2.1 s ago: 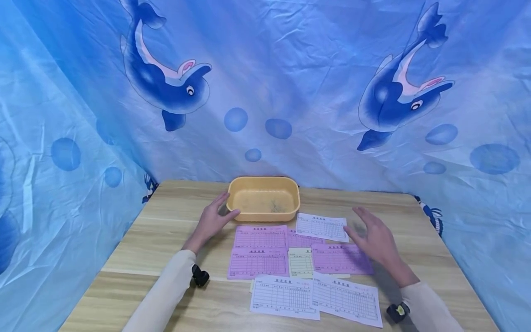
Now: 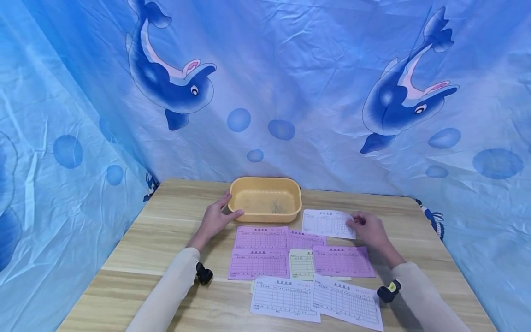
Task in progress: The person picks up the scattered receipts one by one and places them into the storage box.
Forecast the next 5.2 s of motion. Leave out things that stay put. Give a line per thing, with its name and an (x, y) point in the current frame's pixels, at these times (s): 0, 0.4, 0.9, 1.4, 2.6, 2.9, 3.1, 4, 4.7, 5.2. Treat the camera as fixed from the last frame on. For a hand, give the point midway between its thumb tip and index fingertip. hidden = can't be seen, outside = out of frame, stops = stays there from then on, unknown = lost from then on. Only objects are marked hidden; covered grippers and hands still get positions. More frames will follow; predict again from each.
white receipt: (329, 224) (330, 219) (334, 209) (334, 193) (278, 187) (268, 190) (263, 190) (257, 196) (256, 202) (259, 203)
right hand: (346, 222) (348, 217) (353, 205) (355, 191) (297, 185) (286, 188) (279, 188) (269, 191) (269, 195) (280, 186)

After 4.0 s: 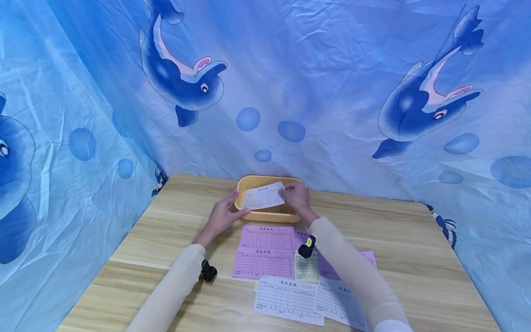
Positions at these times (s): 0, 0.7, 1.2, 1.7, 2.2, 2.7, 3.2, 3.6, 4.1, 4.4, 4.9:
pink receipt: (332, 267) (332, 267) (332, 267) (332, 267) (332, 267) (332, 267) (332, 267) (332, 267) (347, 297) (346, 298) (339, 291)
right hand: (276, 192) (277, 196) (288, 188) (316, 190) (345, 218) (365, 246) (370, 260) (367, 261) (369, 264) (370, 269) (370, 261)

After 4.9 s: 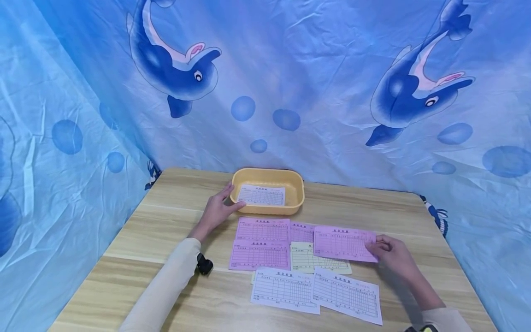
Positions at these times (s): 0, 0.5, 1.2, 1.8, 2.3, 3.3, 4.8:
pink receipt: (345, 244) (344, 234) (328, 206) (308, 187) (289, 181) (262, 185) (262, 194)
right hand: (365, 247) (365, 235) (350, 210) (328, 192) (307, 183) (277, 182) (285, 183)

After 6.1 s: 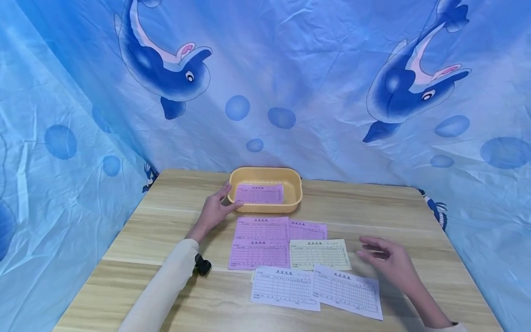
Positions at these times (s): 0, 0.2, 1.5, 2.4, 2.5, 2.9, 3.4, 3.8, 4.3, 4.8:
white receipt: (347, 291) (347, 291) (346, 290) (348, 285) (349, 281) (345, 262) (331, 241) (320, 225) (303, 202) (287, 184)
right hand: (356, 247) (361, 258) (366, 286) (369, 282) (370, 279) (369, 261) (354, 239) (343, 225) (326, 202) (307, 183)

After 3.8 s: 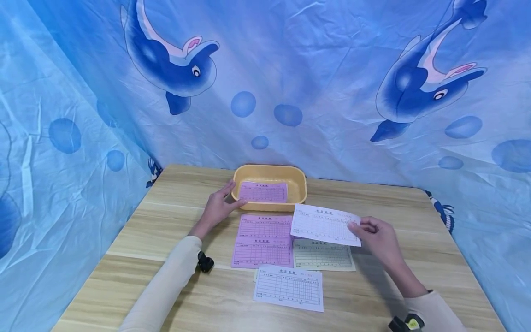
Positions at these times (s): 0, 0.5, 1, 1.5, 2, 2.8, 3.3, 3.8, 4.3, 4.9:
white receipt: (326, 225) (309, 202) (292, 183) (276, 176) (266, 179) (263, 188) stops
right hand: (348, 226) (331, 202) (312, 182) (294, 174) (282, 176) (275, 182) (278, 182) (293, 180) (323, 196) (341, 226)

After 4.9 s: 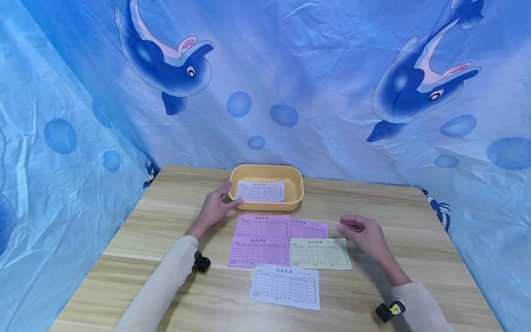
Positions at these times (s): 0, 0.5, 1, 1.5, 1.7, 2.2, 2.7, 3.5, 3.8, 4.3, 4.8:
pale yellow receipt: (319, 254) (319, 254) (319, 254) (319, 256) (320, 254) (321, 249) (322, 245) (320, 229) (316, 222) (307, 208) (293, 193)
right hand: (337, 224) (339, 238) (337, 243) (337, 246) (337, 246) (340, 239) (343, 237) (344, 222) (340, 216) (330, 203) (317, 188)

